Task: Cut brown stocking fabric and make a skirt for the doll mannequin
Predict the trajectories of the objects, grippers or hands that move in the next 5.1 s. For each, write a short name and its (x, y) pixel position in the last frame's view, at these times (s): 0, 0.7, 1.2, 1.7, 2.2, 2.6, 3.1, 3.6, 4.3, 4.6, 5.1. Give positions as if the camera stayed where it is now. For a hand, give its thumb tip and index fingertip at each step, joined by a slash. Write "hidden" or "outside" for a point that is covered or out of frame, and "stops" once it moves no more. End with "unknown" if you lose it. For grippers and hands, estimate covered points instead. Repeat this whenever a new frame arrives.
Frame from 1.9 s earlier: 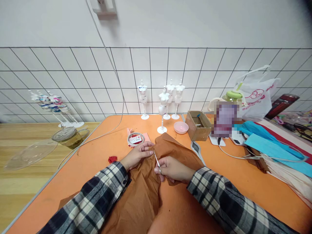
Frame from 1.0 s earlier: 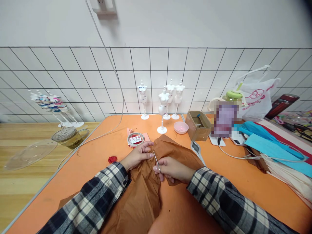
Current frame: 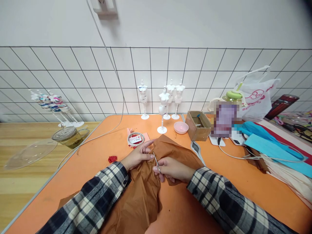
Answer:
left hand: (155, 157)/(157, 141) (155, 158)/(156, 138) (152, 148)/(155, 138) (154, 154)/(154, 139) (154, 154)/(154, 136) (152, 148)/(154, 144) (155, 153)/(156, 153) (155, 153)/(156, 153) (156, 155)/(152, 156) stops

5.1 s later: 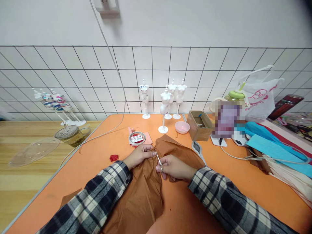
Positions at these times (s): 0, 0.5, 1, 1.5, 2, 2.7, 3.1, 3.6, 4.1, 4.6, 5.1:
left hand: (157, 154)/(153, 156) (156, 153)/(157, 154) (157, 154)/(152, 156) (157, 156)/(149, 158) (155, 146)/(156, 152) (157, 153)/(158, 147) (156, 154)/(157, 147) (157, 156)/(159, 149) (158, 157)/(161, 152) (157, 159)/(163, 155) (154, 154)/(153, 142)

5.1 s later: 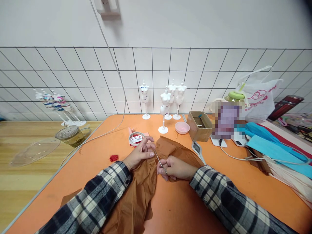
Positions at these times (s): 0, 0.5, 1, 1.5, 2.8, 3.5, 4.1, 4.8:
small metal scissors: (160, 163) (161, 167) (160, 166) (160, 167) (160, 167) (161, 166) (172, 154) (174, 145)
large brown stocking fabric: (137, 194) (137, 194) (138, 194) (137, 195) (138, 195) (137, 195) (139, 190) (134, 179)
smaller brown fabric piece: hidden hidden hidden hidden hidden hidden (180, 148) (191, 143)
left hand: (154, 155)/(153, 142) (157, 161)/(155, 158) (156, 160)/(156, 160) (157, 164)/(156, 164) (157, 164)/(157, 165) (158, 163)/(157, 164) (154, 152)/(158, 143) (116, 167)/(131, 166)
right hand: (158, 173)/(160, 173) (160, 176)/(158, 179) (159, 176)/(155, 177) (159, 176)/(158, 179) (156, 177)/(158, 179) (157, 176)/(157, 178) (167, 160)/(166, 154) (170, 146)/(169, 148)

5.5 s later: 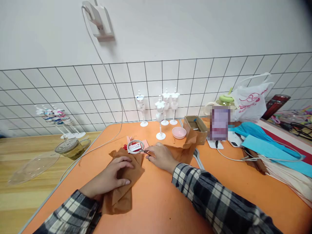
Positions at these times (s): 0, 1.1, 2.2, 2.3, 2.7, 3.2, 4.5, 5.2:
small metal scissors: (145, 152) (133, 160) (172, 151) (182, 144) (161, 174) (159, 180) (165, 164) (169, 160)
large brown stocking fabric: (121, 181) (119, 162) (112, 154) stops
smaller brown fabric piece: (183, 150) (200, 159) (166, 169) (163, 167) (155, 176) (159, 180) (155, 160) (157, 168)
wire coil with red and white label: (136, 147) (136, 147) (136, 148) (136, 148) (137, 145) (132, 141) stops
left hand: (128, 181)/(134, 167) (122, 155)/(122, 150) (151, 157)/(153, 163) (145, 154)/(149, 157) (145, 160)/(149, 152) (140, 154)/(142, 144) (150, 175)/(149, 156) (148, 165)/(140, 162)
right hand: (147, 157)/(144, 152) (138, 157)/(135, 157) (168, 150)/(168, 151) (176, 144)/(176, 144) (163, 193)/(157, 170) (162, 193)/(155, 176) (168, 169)/(165, 165) (167, 169)/(166, 152)

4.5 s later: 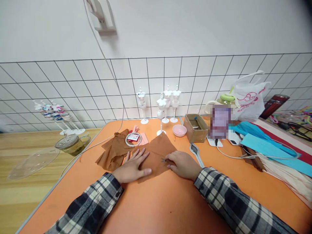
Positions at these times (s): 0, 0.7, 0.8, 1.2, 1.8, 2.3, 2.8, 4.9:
small metal scissors: (166, 161) (170, 157) (169, 156) (170, 155) (171, 160) (175, 153) (174, 152) (160, 166)
smaller brown fabric piece: (156, 157) (158, 164) (158, 164) (154, 155) (145, 149) (156, 150) (159, 154) (151, 149)
left hand: (151, 171)/(150, 153) (149, 162)/(140, 159) (149, 159)/(143, 161) (149, 160)/(151, 153) (142, 153)/(145, 147) (150, 159)/(152, 150) (161, 159)/(165, 156) (155, 154)/(152, 157)
right hand: (169, 166)/(166, 162) (167, 165)/(167, 149) (167, 165)/(166, 149) (168, 162)/(168, 147) (167, 158)/(162, 159) (170, 150)/(171, 152) (168, 151)/(169, 152) (155, 166)/(152, 173)

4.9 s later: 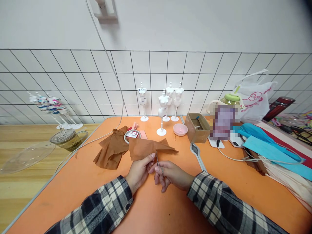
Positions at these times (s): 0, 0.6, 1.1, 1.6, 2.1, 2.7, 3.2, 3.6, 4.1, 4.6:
smaller brown fabric piece: (151, 148) (148, 150) (119, 133) (150, 138) (153, 140) (149, 147) stops
left hand: (155, 154)/(152, 156) (153, 154)/(154, 156) (136, 146)/(136, 145) (150, 153)/(150, 152) (153, 155)/(152, 155) stops
right hand: (154, 167)/(150, 174) (153, 170)/(153, 177) (154, 171)/(153, 169) (151, 175)/(151, 179) (152, 170)/(153, 176) (155, 166)/(151, 174) stops

